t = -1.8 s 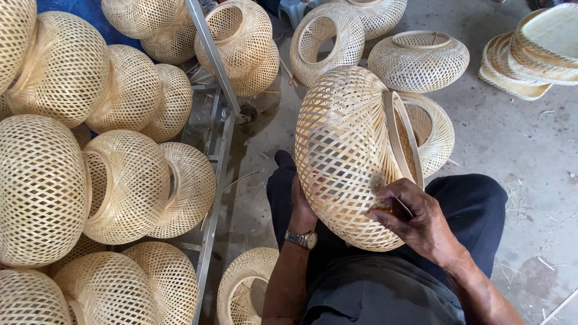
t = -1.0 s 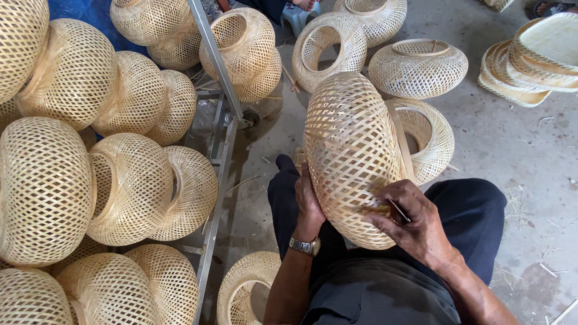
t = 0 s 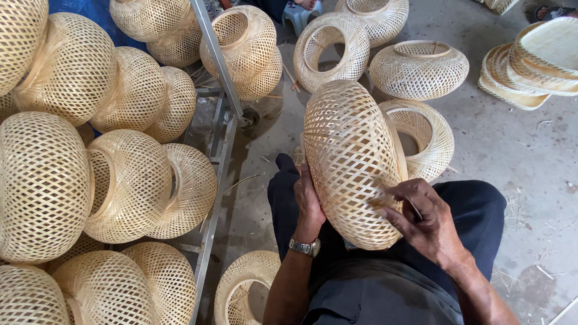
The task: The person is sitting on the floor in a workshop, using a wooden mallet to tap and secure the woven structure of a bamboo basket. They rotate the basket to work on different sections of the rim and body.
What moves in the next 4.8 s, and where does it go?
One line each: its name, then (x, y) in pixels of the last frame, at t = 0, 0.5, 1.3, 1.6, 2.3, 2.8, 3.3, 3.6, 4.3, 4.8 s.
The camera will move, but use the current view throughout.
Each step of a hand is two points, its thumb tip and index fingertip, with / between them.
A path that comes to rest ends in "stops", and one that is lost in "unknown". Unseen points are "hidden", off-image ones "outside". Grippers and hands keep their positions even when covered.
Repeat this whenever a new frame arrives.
knife with wooden handle: (416, 211) (426, 218) (425, 219) (428, 215) (426, 230) (423, 238) (417, 240) (420, 238) (432, 247) (422, 223)
left hand: (302, 167)/(324, 169) (308, 160)/(329, 162) (309, 155)/(328, 157) (313, 155)/(331, 158) (313, 157)/(329, 157) (312, 159)/(331, 162) (309, 161)/(325, 159) (310, 162)/(324, 158) (305, 165)/(323, 160) (308, 169)/(328, 166)
right hand: (382, 215)/(388, 192) (377, 221)/(370, 192) (377, 222)/(371, 194) (373, 221)/(371, 188) (378, 224)/(379, 195) (373, 227)/(376, 196) (369, 232)/(369, 200) (371, 228)/(374, 197) (381, 227)/(386, 196) (391, 215)/(395, 199)

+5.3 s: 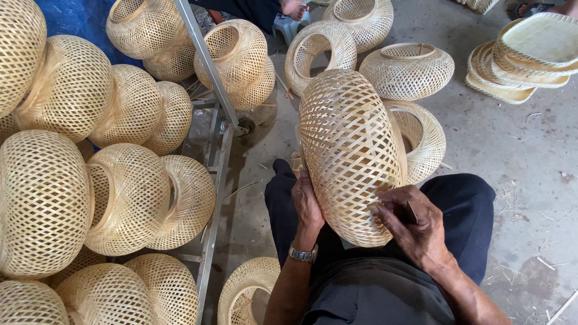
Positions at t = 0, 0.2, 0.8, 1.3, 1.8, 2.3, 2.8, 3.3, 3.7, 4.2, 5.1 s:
woven bamboo basket: (352, 158) (352, 159) (343, 152) (337, 146) (346, 153) (352, 158) (353, 156) (351, 155) (351, 152) (348, 156) (348, 160)
knife with wooden handle: (411, 214) (410, 216) (405, 223) (401, 219) (428, 213) (416, 220) (399, 219) (399, 220) (390, 219) (403, 218) (432, 204)
left hand: (300, 173)/(323, 175) (300, 176)/(323, 175) (307, 177)/(318, 178) (310, 182)/(324, 178) (296, 177)/(318, 173) (322, 181)/(321, 167) (313, 179)/(322, 169) (305, 177)/(319, 169) (295, 178)/(318, 171) (307, 175)/(320, 172) (295, 178)/(313, 169)
right hand: (379, 213)/(379, 200) (376, 215)/(379, 201) (375, 220)/(376, 200) (372, 218)/(370, 196) (392, 212)/(400, 192) (382, 221)/(390, 199) (368, 219)/(375, 199) (368, 222)/(372, 201) (361, 220)/(365, 201) (371, 213)/(375, 195) (399, 201)/(407, 187)

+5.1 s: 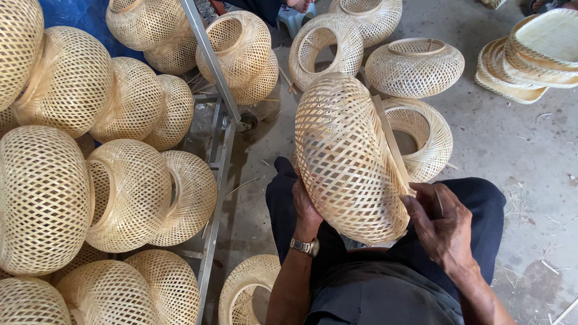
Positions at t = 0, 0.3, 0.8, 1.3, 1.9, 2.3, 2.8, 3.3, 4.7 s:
woven bamboo basket: (352, 158) (355, 159) (360, 157) (361, 157) (367, 168) (375, 172) (378, 175) (370, 174) (362, 164)
knife with wooden handle: (439, 205) (436, 213) (401, 213) (403, 222) (434, 203) (446, 182) (447, 192) (436, 193) (451, 220)
left hand: (298, 176)/(317, 167) (304, 179)/(319, 168) (334, 192)/(322, 175) (319, 173)/(326, 164) (312, 159)/(330, 160) (324, 147)/(339, 157) (328, 149)/(344, 162) (318, 155)/(332, 155) (308, 166)/(319, 157)
right hand: (405, 201)/(413, 186) (405, 209)/(411, 197) (383, 208)/(386, 199) (381, 216)/(388, 201) (399, 208)/(384, 192) (410, 196)/(393, 176) (404, 201)/(391, 184) (414, 186)/(418, 172) (384, 210)/(386, 165)

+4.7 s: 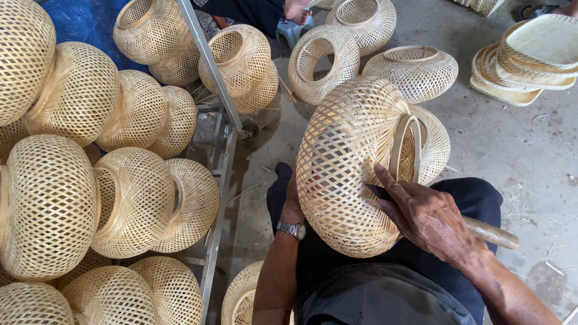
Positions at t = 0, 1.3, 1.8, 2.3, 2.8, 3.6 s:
woven bamboo basket: (358, 166) (360, 169) (361, 170) (361, 171) (354, 171) (343, 161)
knife with wooden handle: (443, 217) (440, 222) (451, 229) (452, 234) (453, 251) (411, 194)
left hand: (306, 170)/(317, 161) (312, 172)/(320, 165) (327, 184)/(324, 173) (314, 176)/(320, 169) (291, 184)/(304, 172) (294, 174)/(314, 168)
right hand: (378, 209)/(378, 165) (376, 215)/(367, 178) (376, 217)/(371, 166) (378, 219)/(376, 169) (454, 211)/(436, 208) (392, 159)/(391, 177)

